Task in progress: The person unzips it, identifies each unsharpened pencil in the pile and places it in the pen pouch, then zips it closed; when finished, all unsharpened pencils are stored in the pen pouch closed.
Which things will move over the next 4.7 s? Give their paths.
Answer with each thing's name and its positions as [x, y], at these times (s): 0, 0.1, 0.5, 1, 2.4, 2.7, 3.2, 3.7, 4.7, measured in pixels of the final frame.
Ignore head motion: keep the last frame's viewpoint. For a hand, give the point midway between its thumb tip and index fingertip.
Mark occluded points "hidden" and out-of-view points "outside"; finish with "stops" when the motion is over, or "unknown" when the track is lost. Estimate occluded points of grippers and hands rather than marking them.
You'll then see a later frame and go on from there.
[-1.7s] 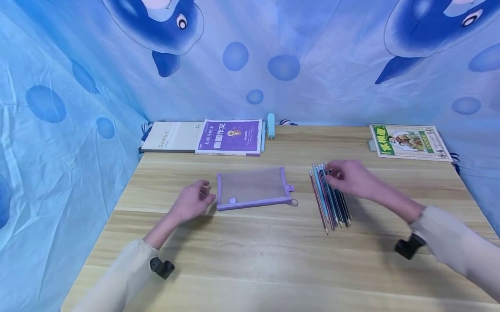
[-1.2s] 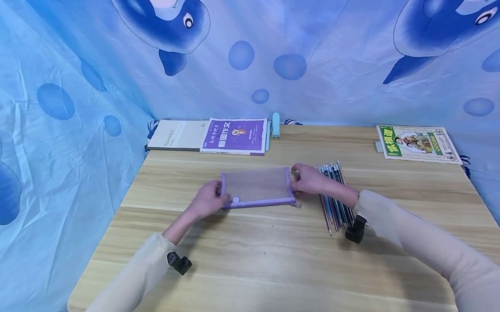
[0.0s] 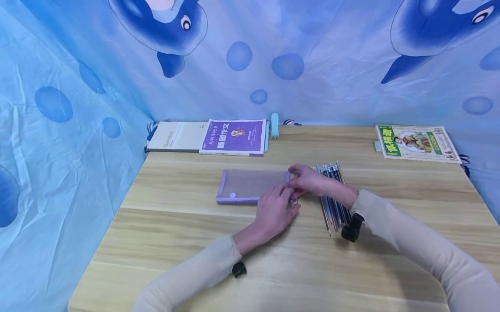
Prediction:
purple mesh pen pouch: [254, 185] [254, 186] [254, 183] [251, 182] [261, 185] [259, 187] [261, 189] [263, 189] [259, 200]
left hand: [293, 202] [291, 201] [281, 203] [280, 203] [221, 205] [213, 209] [234, 208] [258, 204] [256, 200]
right hand: [284, 178] [284, 179] [285, 179] [282, 183] [292, 181] [291, 182] [291, 182] [294, 180] [324, 192]

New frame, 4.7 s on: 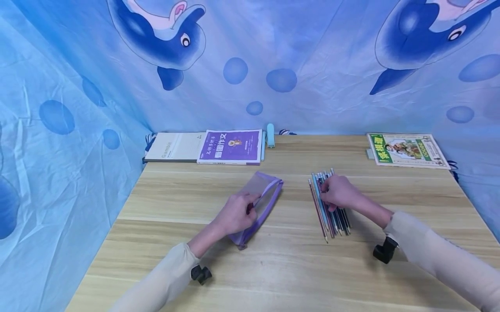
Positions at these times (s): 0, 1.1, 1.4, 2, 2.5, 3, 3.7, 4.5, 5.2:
red unsharpened pencil: hidden [323, 212] [321, 204] [282, 196] [268, 197] hidden hidden hidden hidden
left hand: [253, 206] [255, 204] [255, 207] [255, 198] stops
right hand: [319, 198] [318, 199] [317, 198] [283, 184] [267, 192] [267, 192] [320, 195] stops

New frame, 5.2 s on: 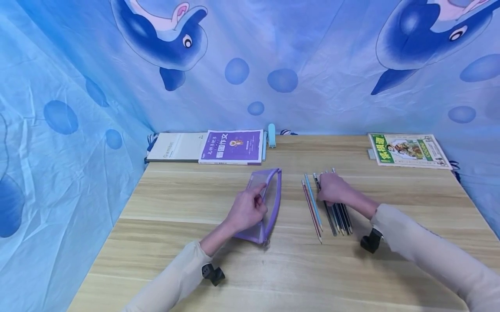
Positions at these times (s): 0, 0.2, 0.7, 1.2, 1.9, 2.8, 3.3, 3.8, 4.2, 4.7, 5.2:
black striped unsharpened pencil: [325, 204] [321, 199] [299, 196] [283, 194] [274, 195] hidden hidden hidden hidden hidden hidden
right hand: [321, 197] [315, 193] [298, 184] [284, 183] [274, 193] [272, 194] [297, 187] [326, 192] [330, 195] stops

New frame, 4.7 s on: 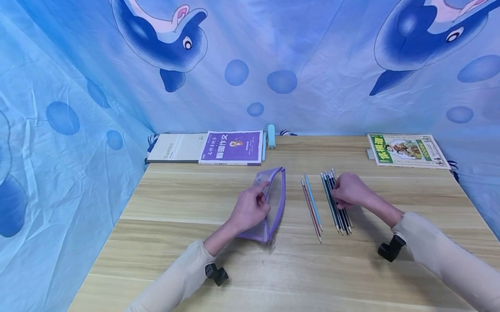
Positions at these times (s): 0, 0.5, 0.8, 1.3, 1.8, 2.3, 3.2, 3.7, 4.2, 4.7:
black striped unsharpened pencil: hidden hidden [332, 203] [332, 202] [316, 193] [290, 192] [275, 195] hidden hidden hidden
right hand: [331, 196] [331, 196] [331, 195] [328, 195] [314, 184] [290, 183] [273, 197] [286, 192] [326, 189] [332, 195]

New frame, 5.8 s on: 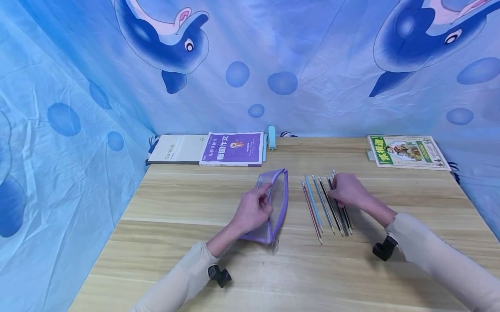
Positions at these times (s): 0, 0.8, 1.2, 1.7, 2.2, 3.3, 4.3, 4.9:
black striped unsharpened pencil: [338, 206] [335, 206] [331, 200] [303, 194] [283, 191] hidden hidden hidden
right hand: [330, 194] [329, 197] [324, 184] [300, 178] [284, 178] [282, 191] [343, 188] [341, 190]

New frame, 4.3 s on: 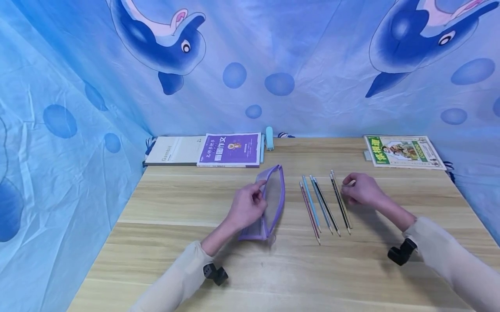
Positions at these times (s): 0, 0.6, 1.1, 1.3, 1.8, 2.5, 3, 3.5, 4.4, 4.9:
tan unsharpened pencil: [341, 199] [343, 199] [345, 198] [347, 199] [348, 199] [332, 190] [298, 187] [276, 193] hidden hidden
right hand: [340, 188] [339, 190] [341, 192] [342, 192] [342, 193] [328, 183] [298, 179] [276, 187] [273, 193] [297, 174]

